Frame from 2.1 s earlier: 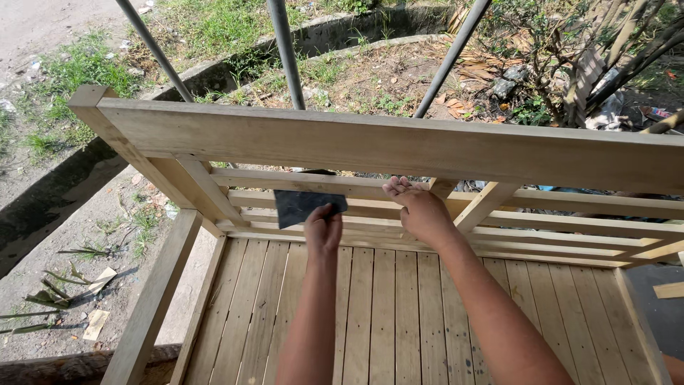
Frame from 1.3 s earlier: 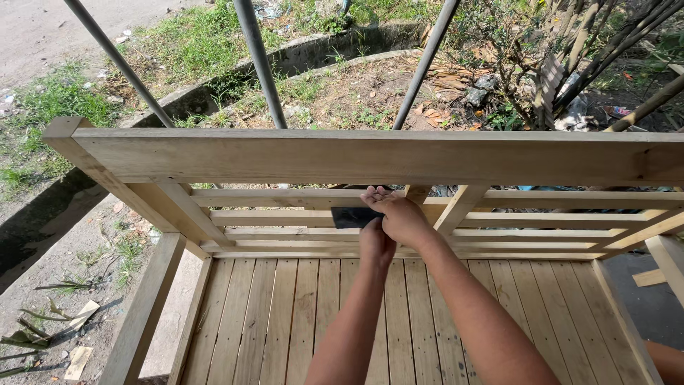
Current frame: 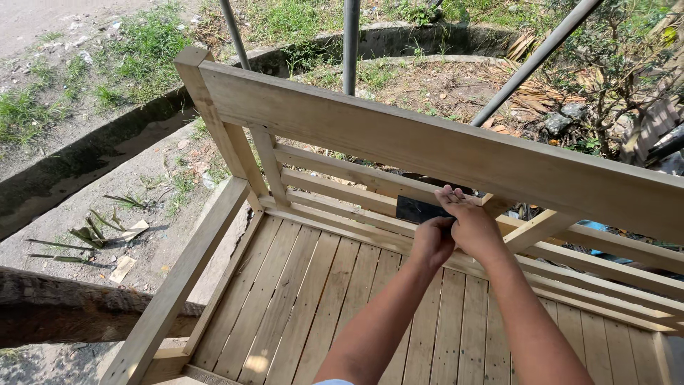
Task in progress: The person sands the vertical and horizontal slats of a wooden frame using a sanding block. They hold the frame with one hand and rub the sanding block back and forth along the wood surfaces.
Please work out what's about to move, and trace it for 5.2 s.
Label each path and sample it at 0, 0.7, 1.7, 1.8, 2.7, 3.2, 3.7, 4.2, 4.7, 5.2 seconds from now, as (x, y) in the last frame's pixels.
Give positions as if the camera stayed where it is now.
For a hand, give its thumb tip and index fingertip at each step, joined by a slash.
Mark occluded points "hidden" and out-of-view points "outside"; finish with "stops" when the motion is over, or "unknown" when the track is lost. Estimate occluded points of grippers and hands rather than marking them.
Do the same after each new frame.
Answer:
sandpaper sheet, dark with tan backing: (421, 212) (306, 179) (348, 197) (308, 184) (331, 190) (351, 195) (306, 174) (316, 166) (364, 179) (361, 182)
left hand: (446, 213)/(454, 210) (284, 173)/(300, 157) (304, 179)/(321, 166) (285, 177)/(302, 160) (297, 181)/(313, 166) (311, 181)/(327, 166) (286, 159)/(304, 154) (294, 152)/(308, 147) (335, 166)/(349, 160) (341, 173)/(363, 164)
right hand: (460, 221)/(436, 191) (423, 213)/(416, 177) (417, 215)/(404, 176) (418, 216)/(403, 177) (411, 214)/(401, 179) (415, 214)/(402, 178) (415, 209)/(399, 176) (420, 202)/(394, 175) (458, 205)/(442, 184) (440, 185)/(443, 187)

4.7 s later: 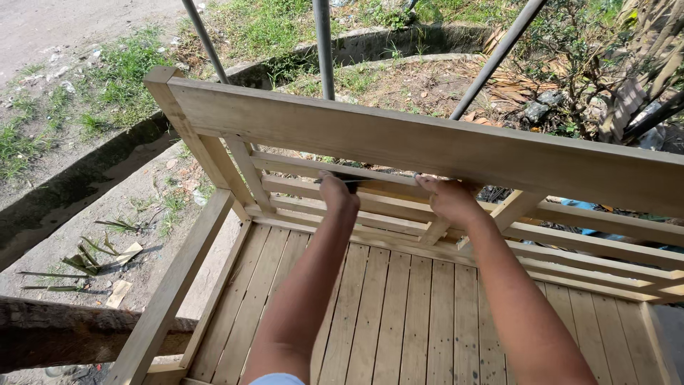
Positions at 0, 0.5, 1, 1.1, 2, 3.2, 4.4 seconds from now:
sandpaper sheet, dark with tan backing: (344, 181) (342, 184) (376, 195) (404, 202) (381, 191) (329, 198) (333, 191)
left hand: (314, 170)/(329, 163) (321, 176)/(343, 166) (348, 197)/(362, 176) (380, 201)/(393, 184) (357, 183)/(370, 171) (342, 196)/(341, 191) (341, 191)/(343, 189)
right hand: (438, 197)/(421, 178) (417, 178)/(421, 181) (414, 181)/(408, 182) (415, 181)/(417, 190) (425, 177)/(417, 176) (413, 229)/(423, 202) (418, 243)/(423, 206)

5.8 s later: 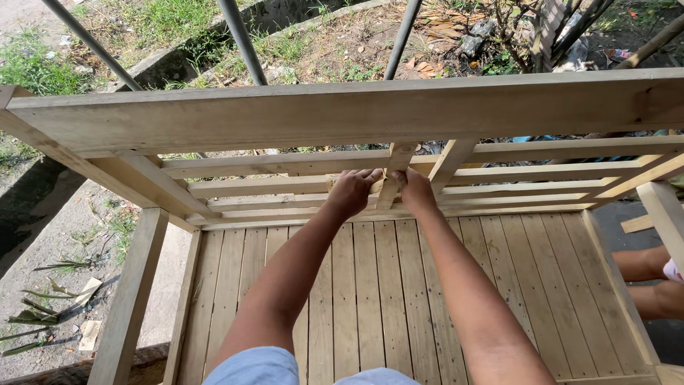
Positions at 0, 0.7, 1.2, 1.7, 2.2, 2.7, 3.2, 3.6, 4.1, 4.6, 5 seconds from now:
sandpaper sheet, dark with tan backing: (351, 183) (275, 191) (331, 189) (318, 192) (320, 190) (260, 193) (251, 184) (226, 186) (212, 194) (254, 189) (252, 190)
left hand: (359, 185)/(376, 170) (284, 202)/(297, 183) (345, 195)/(359, 174) (337, 202)/(349, 178) (344, 198)/(354, 173) (273, 190)/(276, 171) (268, 182)/(258, 166) (245, 185)/(244, 172) (226, 187)/(213, 171) (248, 191)/(236, 169) (254, 197)/(242, 172)
right hand: (394, 169)/(398, 172) (397, 171)/(399, 175) (397, 170)/(401, 174) (397, 172)/(401, 177) (397, 170)/(400, 172) (401, 168)/(405, 171) (376, 199)/(377, 196) (366, 195)/(358, 166) (363, 191)/(356, 163) (366, 194)/(357, 166) (366, 197)/(358, 167)

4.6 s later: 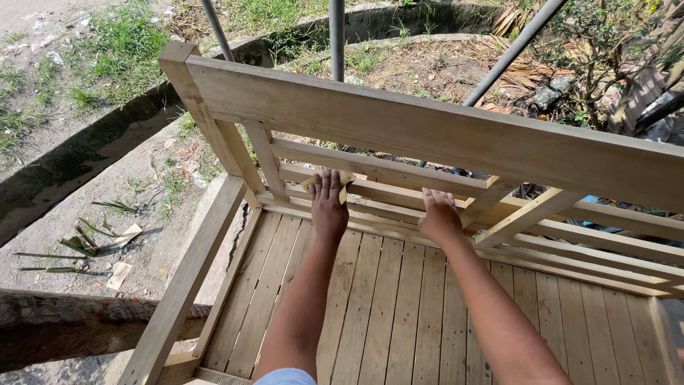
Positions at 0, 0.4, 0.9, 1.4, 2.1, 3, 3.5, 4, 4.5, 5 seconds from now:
sandpaper sheet, dark with tan backing: (328, 184) (325, 184) (331, 190) (383, 198) (296, 176) (323, 180) (305, 177) (386, 197) (294, 179) (295, 182)
left hand: (322, 184)/(318, 162) (324, 191)/(321, 165) (331, 196)/(337, 173) (384, 199)/(384, 182) (304, 170)/(297, 162) (316, 179)/(315, 167) (318, 180)/(317, 168) (390, 207)/(388, 188) (312, 181)/(318, 168) (330, 180)/(331, 179)
right hand: (429, 217)/(427, 187) (429, 219)/(428, 189) (432, 219)/(430, 187) (430, 222)/(430, 187) (430, 219)/(428, 189) (428, 215)/(428, 188) (432, 219)/(428, 188) (424, 224)/(425, 190) (437, 228)/(433, 205) (486, 195)/(494, 192)

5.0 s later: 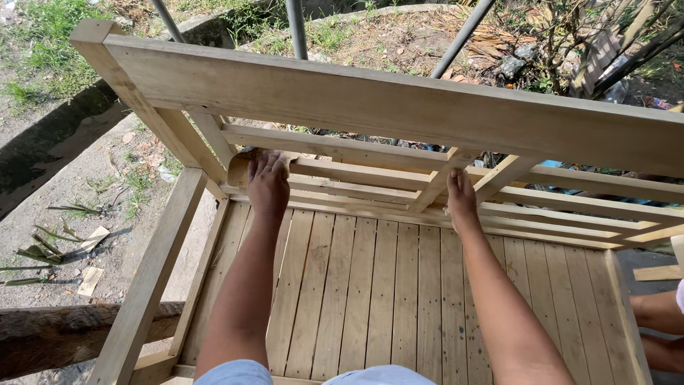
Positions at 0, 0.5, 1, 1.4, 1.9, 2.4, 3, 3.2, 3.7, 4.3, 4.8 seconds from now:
sandpaper sheet, dark with tan backing: (259, 168) (293, 171) (286, 175) (269, 172) (297, 173) (341, 178) (375, 182) (338, 177) (337, 177) (235, 171) (340, 150)
left hand: (295, 164)/(297, 163) (328, 165)/(324, 164) (313, 164)/(310, 167) (299, 163)/(300, 164) (333, 170)/(333, 173) (371, 181)/(369, 181) (403, 186)/(410, 172) (377, 184)/(382, 170) (379, 180)/(383, 167) (250, 168)/(242, 162) (382, 149)/(385, 138)
right hand: (450, 167)/(458, 163) (442, 159)/(442, 161) (432, 164)/(439, 163) (430, 167)/(438, 164) (426, 168)/(435, 166) (427, 170)/(435, 166) (426, 174)/(438, 167) (427, 174)/(435, 171) (427, 172)/(436, 168) (423, 159)/(439, 151) (437, 148)/(440, 145)

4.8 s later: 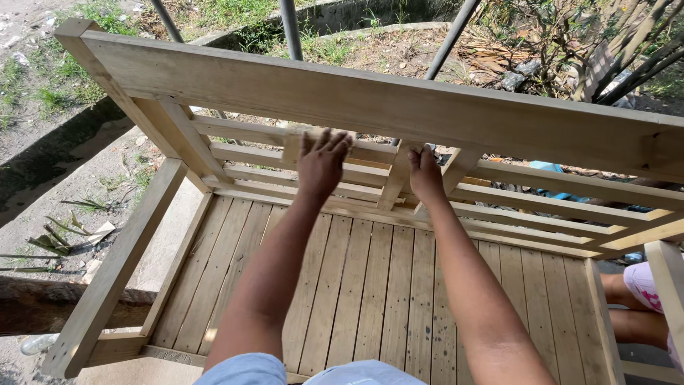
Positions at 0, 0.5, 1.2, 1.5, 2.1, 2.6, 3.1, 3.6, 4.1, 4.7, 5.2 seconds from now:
sandpaper sheet, dark with tan backing: (312, 147) (314, 142) (337, 152) (243, 144) (250, 139) (274, 152) (296, 178) (254, 196) (247, 196) (262, 197) (248, 189)
left hand: (352, 147)/(356, 136) (361, 149)/(359, 135) (378, 153)/(379, 142) (286, 124)/(273, 115) (289, 138)/(276, 120) (285, 134)/(270, 118) (310, 193)/(305, 163) (280, 187)/(268, 167) (267, 176)/(251, 165) (289, 189)/(283, 174) (278, 189)/(283, 189)
right hand: (409, 148)/(414, 147) (405, 146)/(414, 147) (410, 147)/(419, 146) (413, 148)/(421, 146) (364, 165)/(373, 154) (348, 167)/(349, 138) (345, 186)/(346, 152) (354, 225)/(355, 192) (349, 227)/(350, 193) stops

